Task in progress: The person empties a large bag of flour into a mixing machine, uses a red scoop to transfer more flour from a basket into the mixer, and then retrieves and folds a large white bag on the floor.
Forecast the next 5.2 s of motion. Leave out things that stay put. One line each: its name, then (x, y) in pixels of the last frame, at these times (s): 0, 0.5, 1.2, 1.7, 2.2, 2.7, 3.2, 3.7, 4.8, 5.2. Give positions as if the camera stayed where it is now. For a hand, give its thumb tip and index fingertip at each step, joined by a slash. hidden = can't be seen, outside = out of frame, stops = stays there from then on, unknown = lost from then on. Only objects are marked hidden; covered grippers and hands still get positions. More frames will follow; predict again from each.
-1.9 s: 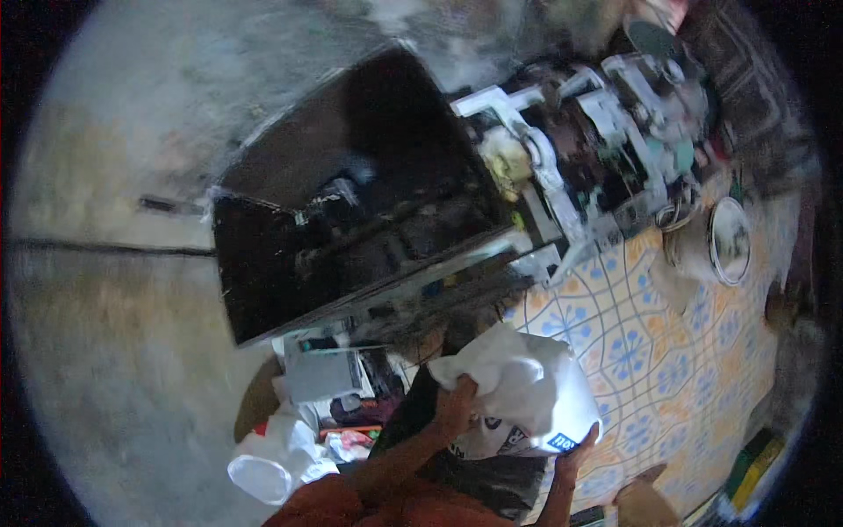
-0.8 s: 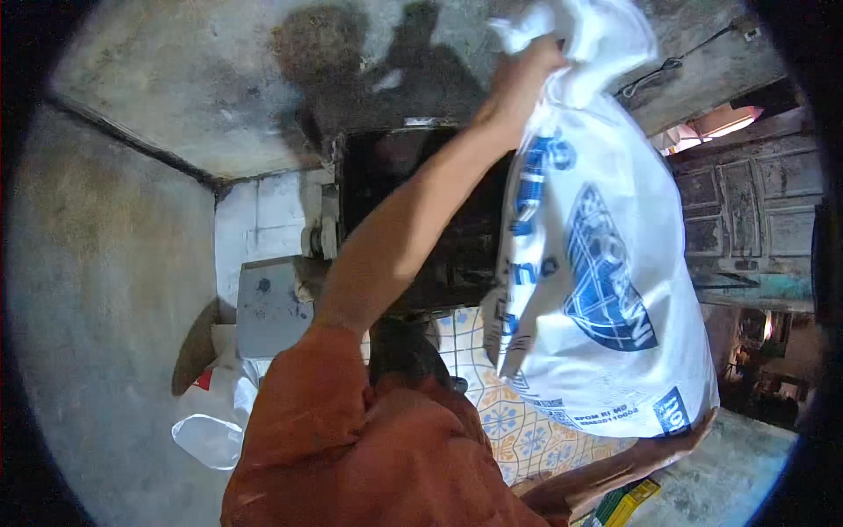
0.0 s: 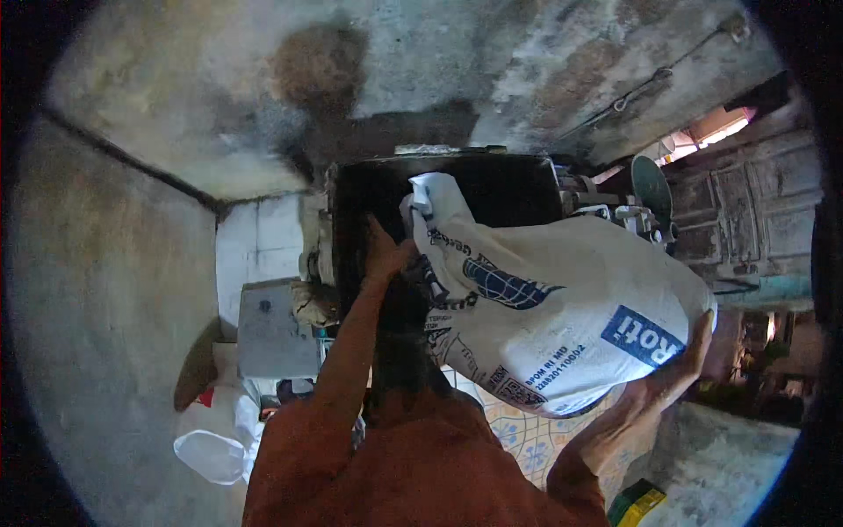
large white flour sack with blue print: (560, 306) (602, 319) (561, 291) (564, 308) (556, 306) (554, 298) (529, 296) (517, 282) (572, 276) (555, 290)
left hand: (415, 247)/(400, 221) (622, 337)/(650, 261) (579, 208)/(557, 186) (604, 204)/(579, 187) (607, 213)/(583, 196) (598, 197)/(568, 173) (536, 179)/(511, 167) (562, 191)/(539, 178) (573, 108)/(541, 127) (484, 139)/(454, 151)
right hand: (709, 324)/(696, 297) (683, 289)/(662, 267) (547, 328)/(582, 303) (541, 291)/(584, 267) (598, 293)/(616, 286) (514, 392)/(514, 394) (556, 275)/(571, 261) (548, 351)/(529, 334) (672, 290)/(653, 300) (683, 260)/(667, 282)

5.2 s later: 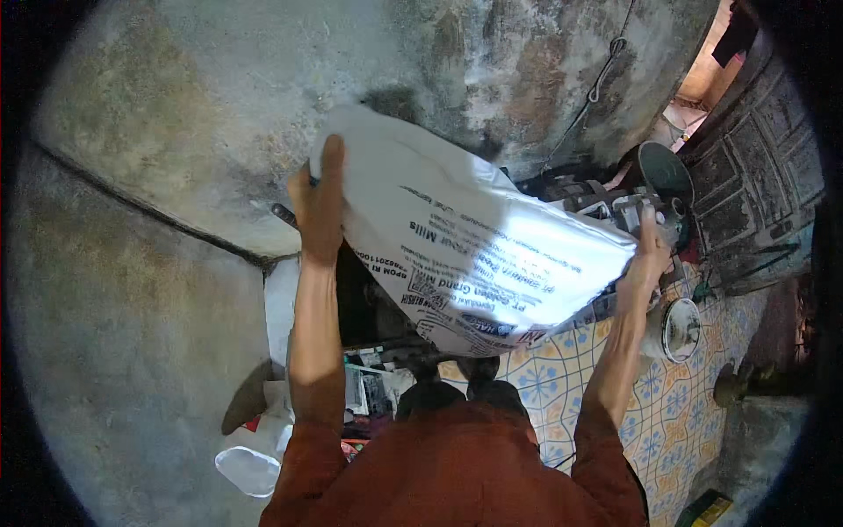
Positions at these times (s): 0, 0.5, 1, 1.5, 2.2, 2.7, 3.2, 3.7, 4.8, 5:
large white flour sack with blue print: (461, 250) (479, 254) (485, 254) (474, 262) (479, 242) (491, 217) (456, 146) (459, 154) (418, 135) (422, 130)
left hand: (341, 148)/(350, 163) (389, 179)/(389, 183) (443, 163)/(445, 155) (442, 158)/(441, 164) (444, 130)/(452, 134) (420, 90)/(427, 114) outside/(329, 13) outside outside outside
right hand: (649, 209)/(639, 239) (591, 294)/(606, 273) (584, 352)/(597, 320) (595, 339)/(607, 326) (593, 301)/(601, 277) (612, 221)/(608, 238) (614, 103)/(612, 109) (649, 63)/(652, 55) (491, 13)/outside (500, 4)/outside

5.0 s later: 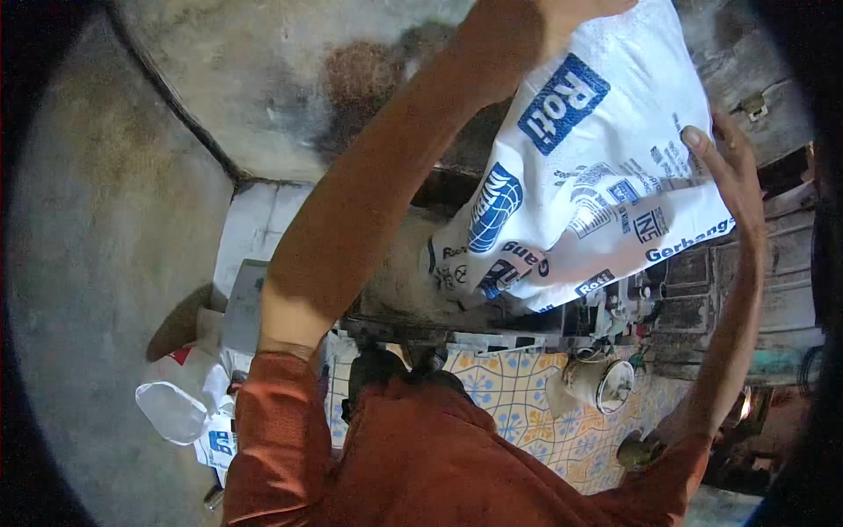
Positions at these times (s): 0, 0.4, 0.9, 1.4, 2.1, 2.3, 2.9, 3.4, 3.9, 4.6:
large white flour sack with blue print: (586, 178) (616, 208) (598, 219) (596, 232) (615, 209) (602, 254) (616, 233) (634, 259) (612, 238) (627, 222)
left hand: outside/(627, 16) (432, 175)/(419, 176) (425, 222)/(429, 227) (404, 219)/(406, 225) (418, 202)/(432, 205) (414, 215)/(422, 228) (400, 202)/(419, 208) (427, 211)/(437, 224) (407, 215)/(424, 220) (395, 185)/(411, 191)
right hand: (690, 129)/(697, 103) (785, 166)/(787, 143) unknown

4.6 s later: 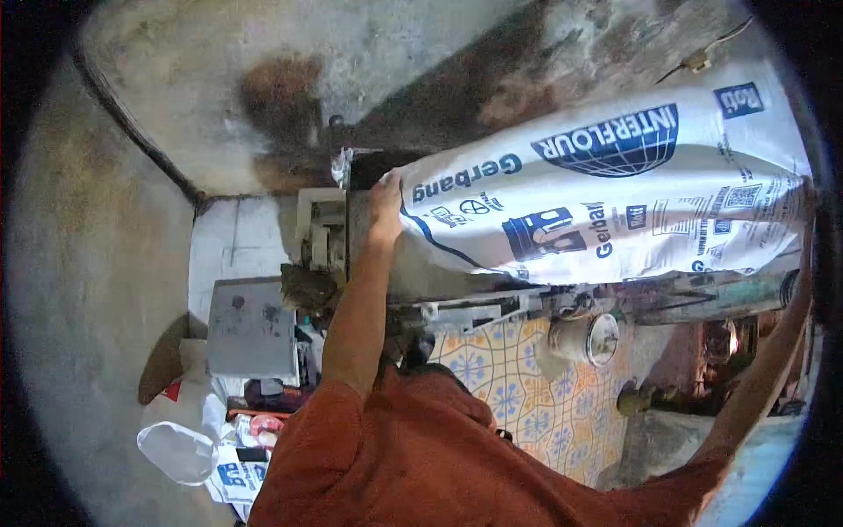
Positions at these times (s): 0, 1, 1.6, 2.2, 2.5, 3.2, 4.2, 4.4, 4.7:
large white flour sack with blue print: (613, 184) (598, 210) (620, 272) (586, 402) (505, 402) (497, 374) (404, 493) (360, 510) outside
left hand: (383, 174)/(395, 178) (381, 202)/(399, 219) (409, 113)/(423, 103) (753, 372)/(750, 348) (603, 502)/outside (371, 384)/(380, 379) (378, 524)/(372, 513) outside outside
right hand: (780, 200)/(785, 189) (786, 200)/(792, 188) (770, 367)/(776, 353) (571, 356)/(565, 350) (617, 362)/(600, 356) (621, 301)/(620, 287) (476, 425)/(470, 411) (409, 451)/(402, 429) (284, 488)/(272, 473)

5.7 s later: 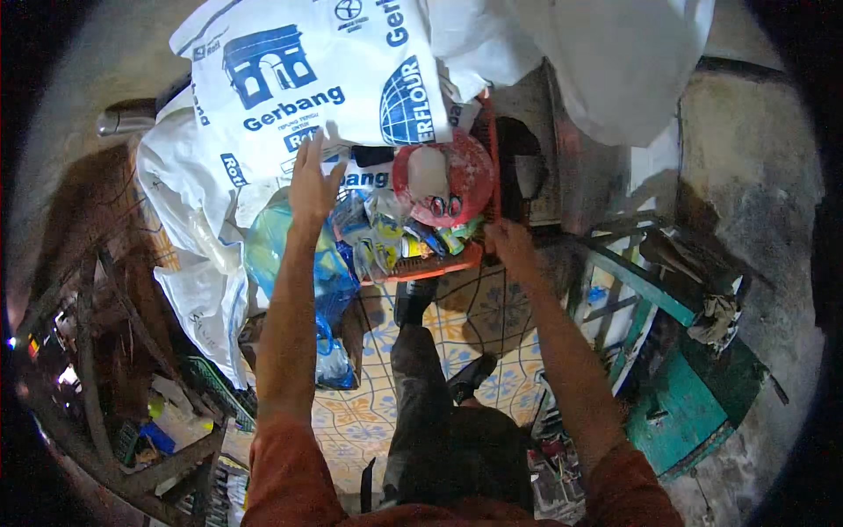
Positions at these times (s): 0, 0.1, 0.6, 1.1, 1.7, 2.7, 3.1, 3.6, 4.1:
red plastic scoop bowl: (443, 178) (443, 178) (443, 178) (448, 180) (471, 191) (573, 301) (548, 318) (551, 329) (627, 375)
small white packet: (427, 173) (427, 173) (427, 173) (425, 171) (418, 163) (486, 291) (469, 279) (475, 241) hidden
scissors with orange and black handles: (447, 196) (447, 196) (447, 196) (442, 188) (437, 183) (427, 208) (427, 208) (427, 208) hidden
left hand: (342, 163)/(321, 133) (350, 184)/(330, 157) (443, 242)/(435, 218) (449, 215)/(431, 189) (437, 200)/(413, 183) (484, 315)/(478, 306) (464, 300)/(459, 292) (466, 262)/(462, 259) (435, 269)/(431, 252)
right hand: (486, 228)/(491, 237) (488, 244)/(493, 252) (477, 207)/(483, 209) (478, 212)/(480, 221) (472, 213)/(473, 208) (575, 327)/(580, 324) (548, 337)/(558, 329) (549, 345)/(557, 336) (606, 389)/(612, 375)

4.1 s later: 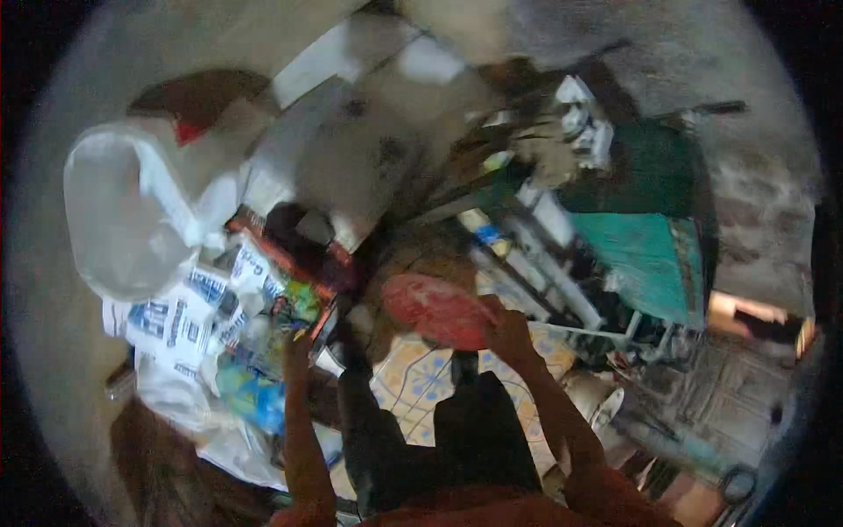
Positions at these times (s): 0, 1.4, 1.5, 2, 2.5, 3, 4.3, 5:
red plastic scoop bowl: (439, 311) (693, 199) (696, 207) (690, 185) (692, 234) (672, 157) (681, 223) (697, 210)
left hand: (304, 340)/(298, 331) (666, 166)/(649, 166) stops
right hand: (479, 321)/(480, 302) (659, 228)/(653, 214) (664, 240)/(658, 223) (658, 224)/(652, 205) (664, 275)/(658, 261) (645, 184)/(641, 171) (663, 229)/(663, 225) (670, 221)/(669, 217)

